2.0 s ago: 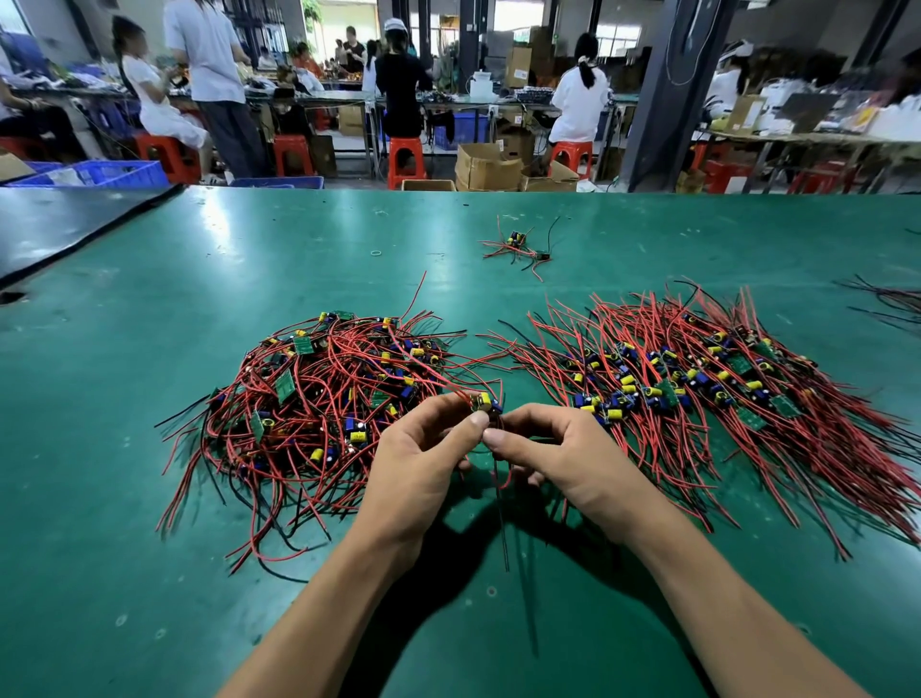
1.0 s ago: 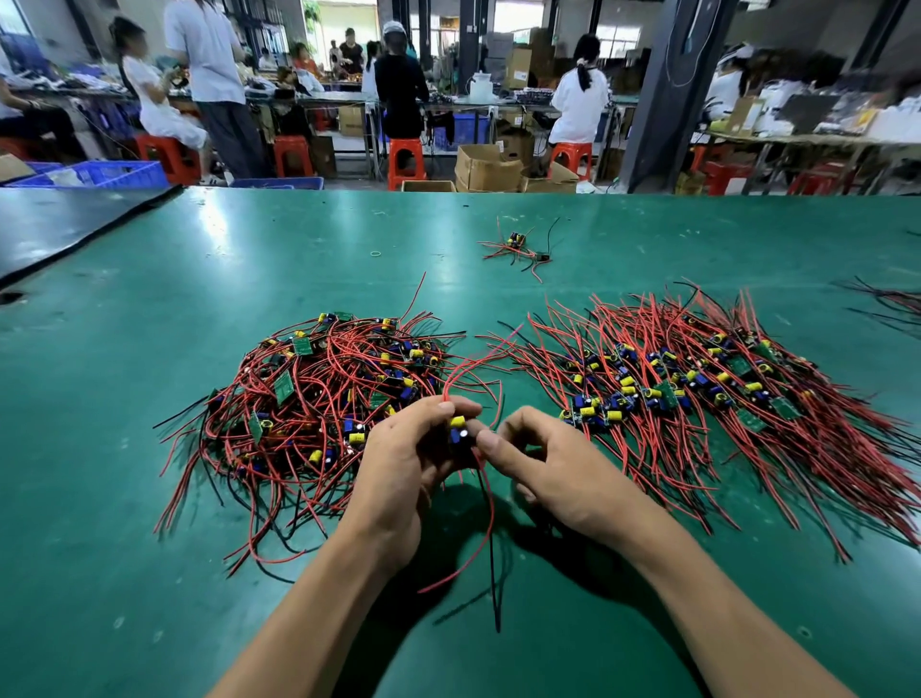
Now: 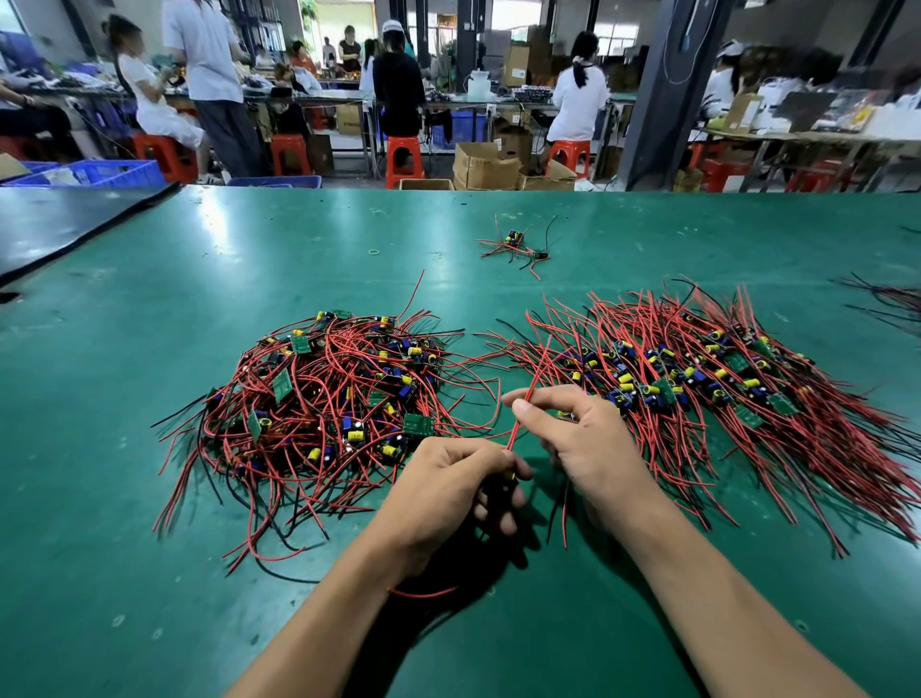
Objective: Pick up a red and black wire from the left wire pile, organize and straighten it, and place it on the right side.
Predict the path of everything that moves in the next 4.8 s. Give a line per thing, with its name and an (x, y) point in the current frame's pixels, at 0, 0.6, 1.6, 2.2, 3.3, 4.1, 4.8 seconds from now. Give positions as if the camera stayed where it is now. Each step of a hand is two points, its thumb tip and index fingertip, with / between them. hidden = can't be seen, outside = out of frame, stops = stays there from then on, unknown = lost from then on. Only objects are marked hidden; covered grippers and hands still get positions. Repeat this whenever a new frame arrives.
small circuit board with red and black wires: (498, 486) (498, 487) (503, 498) (501, 494) (488, 442) (507, 472) (492, 474)
left hand: (505, 456)/(529, 481) (498, 446)/(512, 467) (514, 469)/(528, 487) (513, 453)/(522, 477) (500, 413)/(512, 432) (508, 452)/(516, 459) (501, 444)/(511, 455)
right hand: (512, 403)/(504, 404) (495, 427)/(489, 434) (579, 359)/(576, 381) (576, 356)/(559, 373) (505, 413)/(507, 441) (493, 425)/(483, 428) (494, 420)/(483, 434)

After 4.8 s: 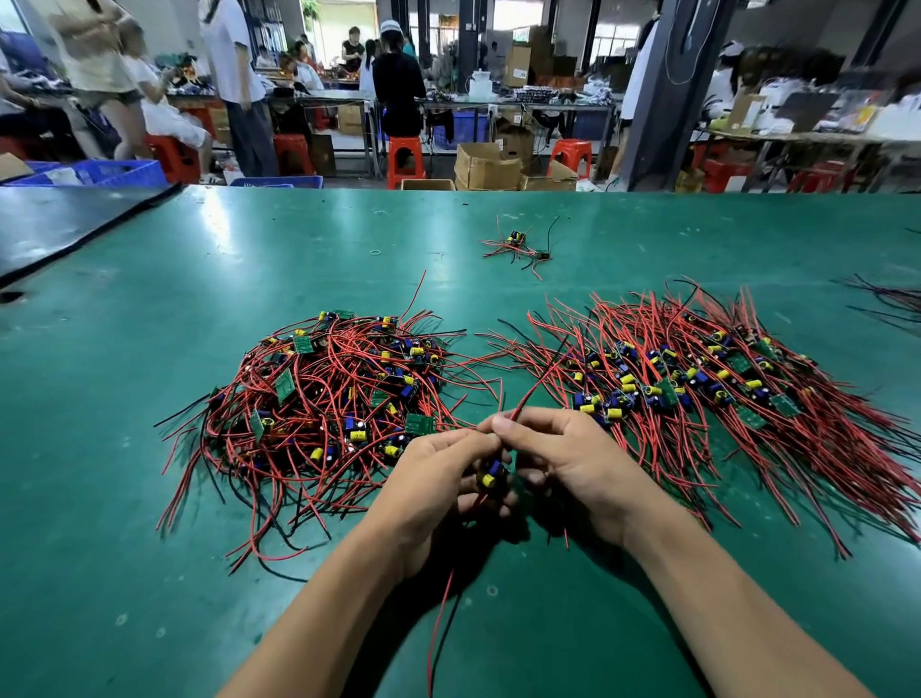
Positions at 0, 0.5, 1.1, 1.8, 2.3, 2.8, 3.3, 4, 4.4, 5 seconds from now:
small circuit board with red and black wires: (494, 475) (507, 486) (511, 495) (512, 426) (568, 414) hidden hidden hidden hidden hidden
small circuit board with red and black wires: (420, 425) (420, 425) (420, 425) (420, 425) (430, 429) (424, 391) (542, 503) (523, 475) (527, 480) (502, 485)
left hand: (503, 445)/(514, 456) (527, 454)/(532, 474) (532, 464)/(537, 485) (476, 395)/(518, 405) (449, 447)/(436, 395) (434, 390)/(427, 377) (533, 471)/(543, 494) (516, 439)/(534, 474) (523, 461)/(519, 476) (507, 446)/(529, 464)
right hand: (496, 421)/(485, 435) (569, 367)/(563, 392) (588, 366)/(605, 396) (490, 432)/(505, 416) (533, 406)/(541, 388) (518, 411)/(545, 382) (504, 426)/(506, 392) (499, 418)/(488, 428) (509, 411)/(506, 437) (491, 427)/(481, 434)

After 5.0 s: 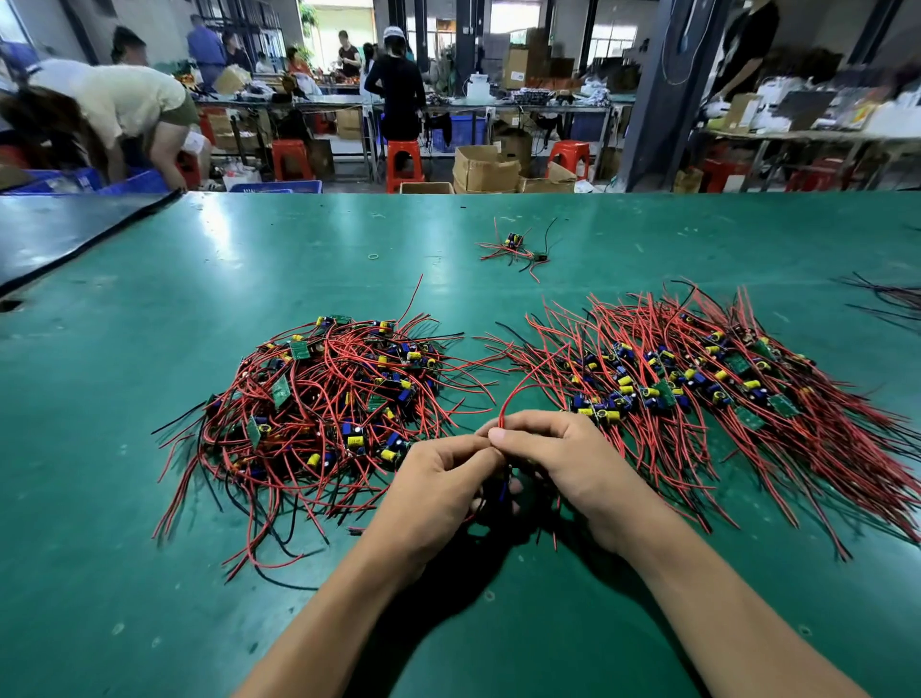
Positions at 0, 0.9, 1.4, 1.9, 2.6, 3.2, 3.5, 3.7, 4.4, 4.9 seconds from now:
small circuit board with red and black wires: (497, 489) (506, 504) (499, 501) (501, 510) (505, 507) (485, 424) (465, 399) (477, 396) (498, 438) (508, 478)
left hand: (503, 449)/(525, 467) (525, 472)/(537, 493) (516, 463)/(530, 482) (523, 478)/(533, 494) (523, 471)/(532, 490) (471, 413)/(485, 396) (456, 403)/(456, 391) (472, 415)/(465, 393) (498, 430)/(506, 437) (503, 469)/(523, 473)
right hand: (486, 431)/(476, 438) (574, 366)/(570, 391) (546, 369)/(524, 409) (549, 386)/(534, 408) (590, 360)/(572, 379) (493, 448)/(492, 446) (471, 431)/(472, 448) (504, 387)/(493, 429) (487, 407)/(491, 431) (487, 435)/(465, 436)

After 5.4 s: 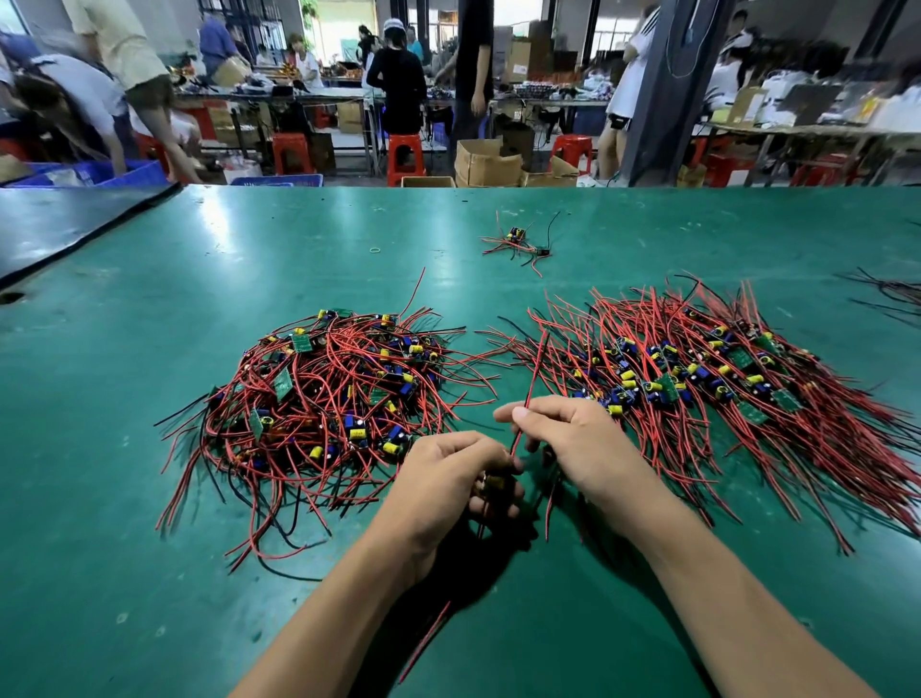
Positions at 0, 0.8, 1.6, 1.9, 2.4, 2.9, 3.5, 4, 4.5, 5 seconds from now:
small circuit board with red and black wires: (497, 486) (486, 482) (497, 487) (487, 421) (594, 392) stops
left hand: (509, 461)/(524, 473) (509, 452)/(511, 468) (510, 442)/(518, 462) (461, 384)/(506, 402) (463, 428)/(464, 413) (409, 432)/(416, 416) (373, 430)/(364, 396) (364, 435)/(364, 394) (363, 432)/(371, 397) (412, 429)/(414, 403)
right hand: (513, 407)/(495, 417) (504, 413)/(486, 432) (568, 370)/(566, 366) (476, 434)/(484, 409) (573, 384)/(591, 368) (492, 439)/(489, 438) (491, 441)/(489, 446) (498, 434)/(495, 439) stops

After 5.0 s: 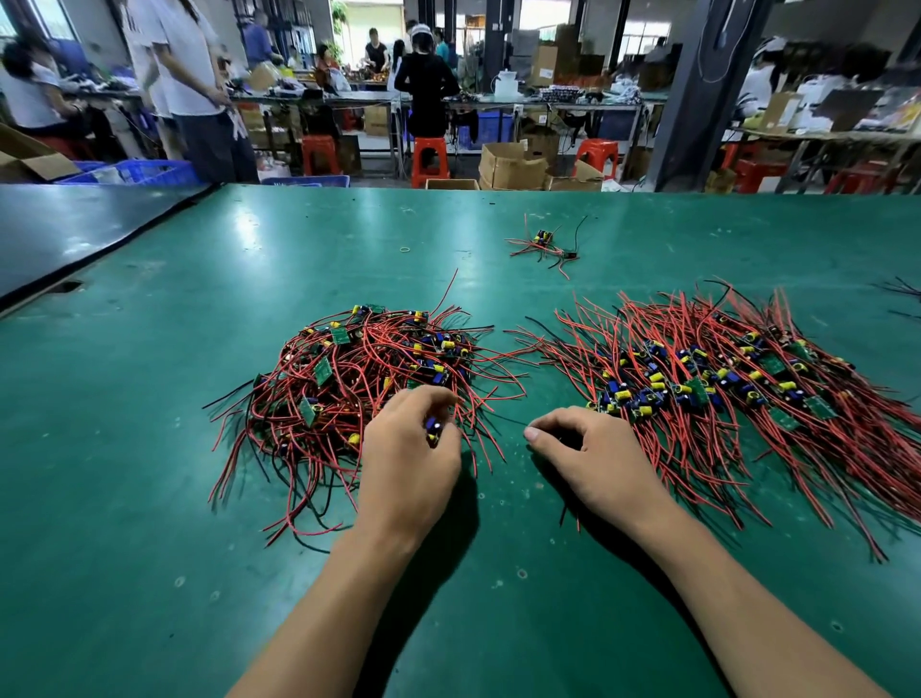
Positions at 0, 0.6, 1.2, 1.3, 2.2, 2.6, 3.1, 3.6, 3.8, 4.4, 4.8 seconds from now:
small circuit board with red and black wires: (433, 429) (458, 428) (532, 415) (564, 383) (493, 414) (486, 395) (531, 391) (525, 489) (500, 460) (519, 475) (517, 484)
left hand: (447, 420)/(449, 395) (461, 444)/(469, 415) (480, 431)/(495, 401) (472, 422)/(479, 391) (481, 390)/(494, 401) (460, 378)/(468, 386) (491, 405)/(506, 384) (534, 445)/(540, 453) (504, 418)/(516, 425) (526, 447)/(533, 449) (528, 445)/(548, 459)
right hand: (530, 432)/(526, 436) (529, 433)/(525, 437) (528, 428)/(528, 401) (554, 396)/(559, 373) (510, 438)/(505, 424) (539, 411)/(531, 409) (561, 395)/(548, 408) (594, 358)/(551, 379) (562, 385)/(527, 381) (519, 414)/(517, 430) (517, 426)/(508, 439)

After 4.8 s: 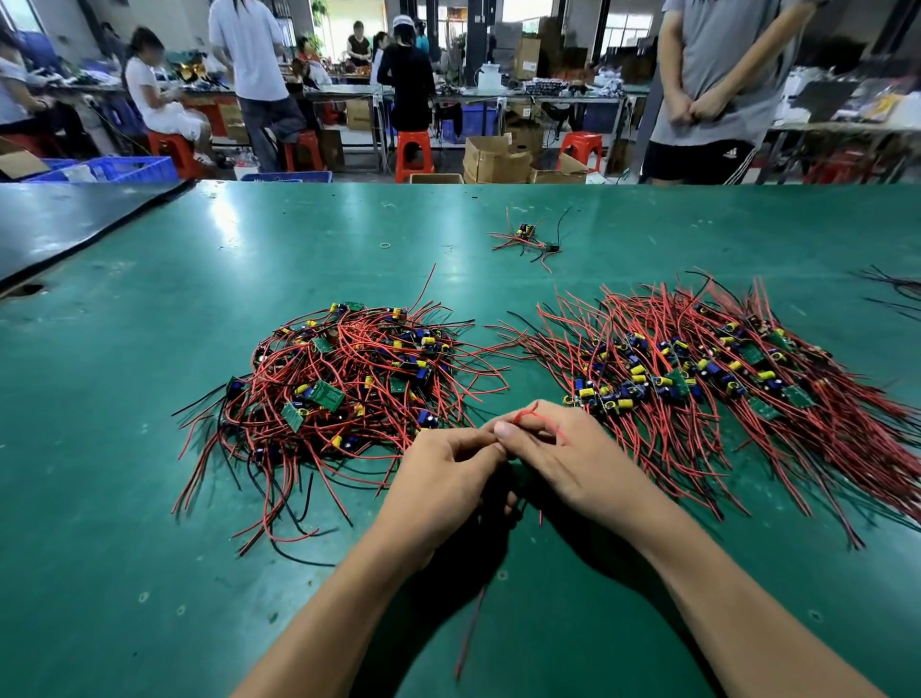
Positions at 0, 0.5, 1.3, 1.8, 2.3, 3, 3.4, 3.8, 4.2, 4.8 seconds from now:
small circuit board with red and black wires: (498, 484) (515, 479) (502, 478) (508, 489) (510, 500) (504, 485) (507, 420) (627, 390) hidden hidden
left hand: (507, 443)/(528, 457) (532, 447)/(542, 456) (517, 443)/(525, 455) (530, 457)/(538, 471) (541, 471)/(550, 486) (508, 419)/(527, 453) (445, 369)/(496, 384) (432, 420)/(418, 393) (437, 423)/(425, 403) (446, 426)/(423, 427)
right hand: (497, 424)/(488, 437) (563, 360)/(546, 383) (514, 390)/(496, 418) (557, 376)/(549, 389) (572, 366)/(594, 370) (604, 338)/(568, 367) (493, 430)/(508, 398) (578, 375)/(599, 355) (535, 395)/(544, 394) (538, 392)/(545, 396)

